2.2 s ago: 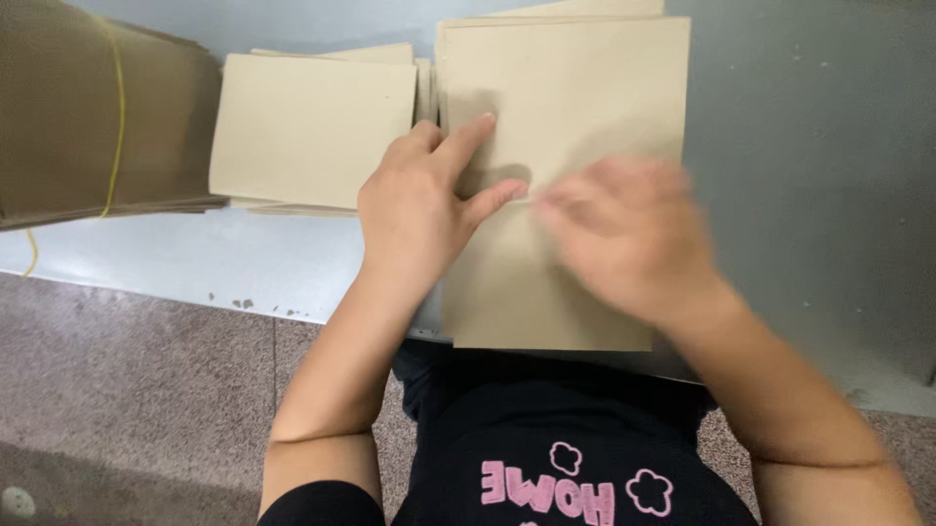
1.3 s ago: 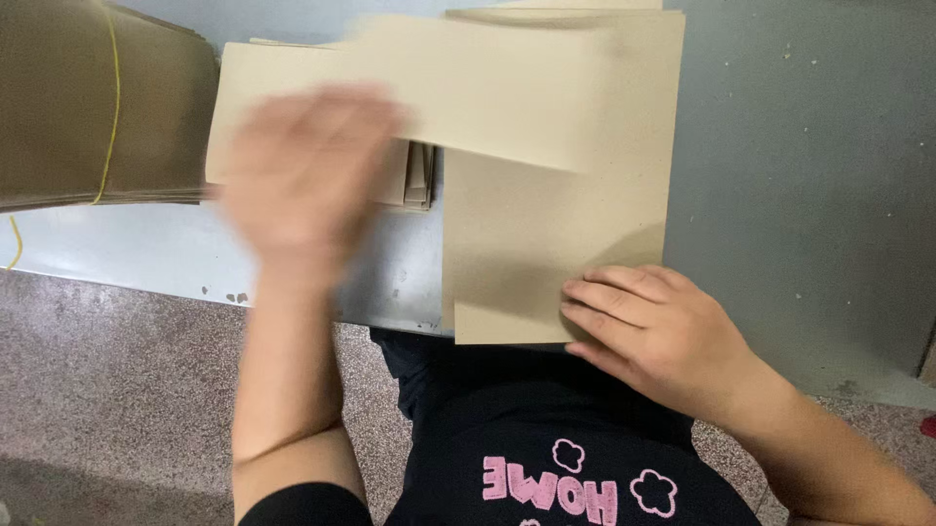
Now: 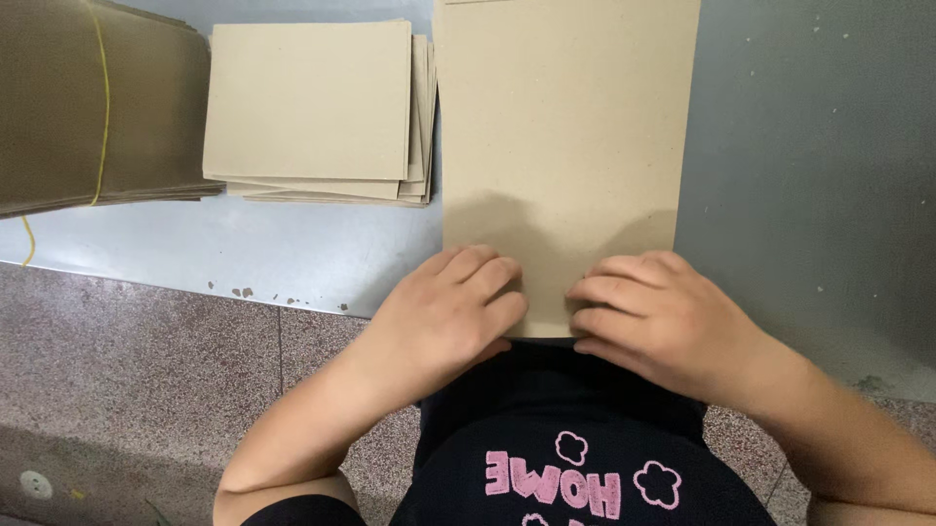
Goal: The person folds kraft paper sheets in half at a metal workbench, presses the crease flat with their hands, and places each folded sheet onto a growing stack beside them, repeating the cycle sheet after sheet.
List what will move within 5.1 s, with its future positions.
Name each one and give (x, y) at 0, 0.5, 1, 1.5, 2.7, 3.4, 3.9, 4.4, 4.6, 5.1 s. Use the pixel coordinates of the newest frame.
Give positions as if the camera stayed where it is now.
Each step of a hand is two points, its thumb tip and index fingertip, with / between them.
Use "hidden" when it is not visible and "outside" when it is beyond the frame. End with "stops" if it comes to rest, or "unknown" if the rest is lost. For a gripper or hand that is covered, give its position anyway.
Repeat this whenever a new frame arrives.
kraft paper sheet: (563, 168) (565, 162) (566, 160) (569, 158) (572, 153) (572, 155) (570, 160) (571, 158) (571, 140) (571, 88)
left hand: (499, 346)/(515, 307) (496, 324)/(493, 299) (494, 343)/(501, 303) (485, 300)/(492, 287) (466, 319)/(485, 290) (515, 358)/(527, 345) (519, 388)/(516, 364) (471, 268)/(506, 240) (464, 235)/(494, 195) (501, 130)/(456, 26)
right hand: (583, 350)/(577, 320) (585, 345)/(581, 320) (590, 345)/(584, 306) (591, 342)/(584, 307) (599, 325)/(607, 311) (583, 349)/(583, 318) (590, 341)/(589, 327) (614, 398)/(578, 293) (664, 309)/(635, 223) (661, 106)/(753, 12)

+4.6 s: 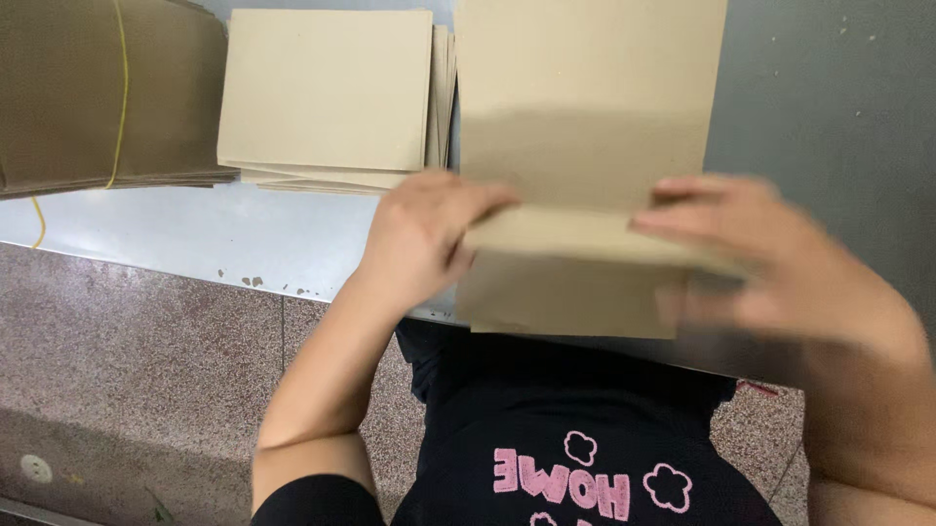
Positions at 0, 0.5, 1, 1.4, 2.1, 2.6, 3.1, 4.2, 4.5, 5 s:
kraft paper sheet: (585, 139) (588, 86) (582, 100) (583, 89) (335, 103) stops
kraft paper sheet: (570, 295) (570, 295) (570, 295) (570, 295) (573, 167) (587, 164) (582, 159) (586, 158) (585, 159) (580, 165)
left hand: (474, 231)/(505, 192) (514, 127)/(474, 20) (518, 178)/(484, 96) (502, 194)/(554, 143) (453, 304)/(490, 243) (530, 296)/(544, 230) (534, 331)/(543, 252) (518, 330)/(520, 284) (516, 326)/(512, 290) (496, 329)/(502, 306)
right hand: (673, 312)/(647, 224) (677, 107)/(776, 13) (571, 245)/(577, 191) (605, 351)/(608, 280) (623, 331)/(613, 314) (614, 347)/(609, 282) (612, 331)/(607, 309) (623, 334)/(618, 296) (617, 343)/(609, 296) (612, 334)/(604, 310)

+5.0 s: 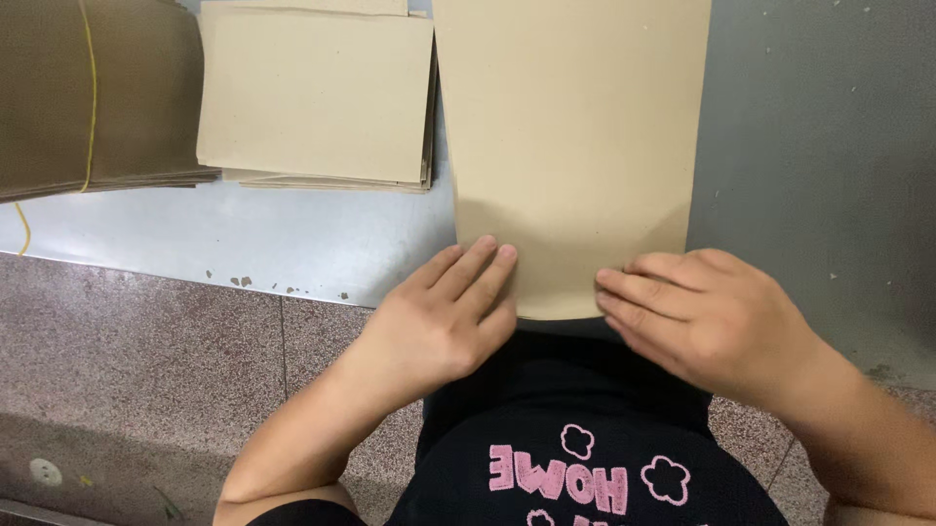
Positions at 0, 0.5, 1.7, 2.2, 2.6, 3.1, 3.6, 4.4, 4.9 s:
kraft paper sheet: (572, 150) (571, 168) (553, 106) (555, 92) (556, 87) (351, 99) (318, 95) stops
kraft paper sheet: hidden hidden (550, 257) (550, 257) (564, 246) (574, 146) (569, 151) (567, 145) (568, 139)
left hand: (492, 320)/(497, 297) (482, 274)/(505, 245) (506, 187)/(473, 100) (505, 201)/(567, 133) (501, 206)/(556, 145) (268, 134)/(303, 139) (486, 305)/(473, 262) (524, 314)/(513, 286) (480, 287)/(505, 265)
right hand: (609, 321)/(600, 297) (656, 348)/(631, 289) (551, 250)/(555, 199) (597, 317)/(591, 280) (603, 298)/(602, 274) (603, 315)/(600, 282) (605, 322)/(602, 293) (608, 305)/(601, 283) (625, 308)/(629, 297)

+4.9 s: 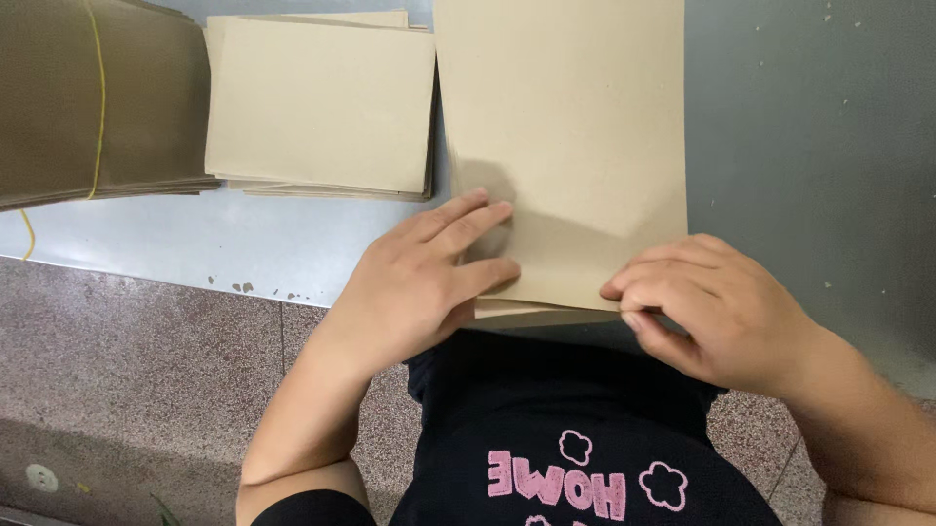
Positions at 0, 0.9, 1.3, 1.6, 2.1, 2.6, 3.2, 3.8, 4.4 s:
kraft paper sheet: (566, 149) (570, 81) (572, 87) (566, 88) (321, 95) stops
kraft paper sheet: hidden (563, 258) (563, 258) (563, 258) (563, 258) (571, 179) (553, 112) (549, 118) (548, 108)
left hand: (479, 294)/(504, 272) (511, 104)/(488, 77) (508, 173)/(468, 75) (518, 189)/(546, 142) (284, 148)/(310, 130) (475, 261)/(500, 236) (481, 179)/(480, 137) (505, 208)/(459, 142) (496, 208)/(532, 169)
right hand: (623, 316)/(627, 305) (663, 119)/(687, 69) (621, 221)/(622, 188) (639, 286)/(655, 250) (591, 327)/(588, 310) (641, 353)/(641, 301) (643, 148)/(708, 74) (552, 253)/(557, 213) (600, 320)/(596, 291)

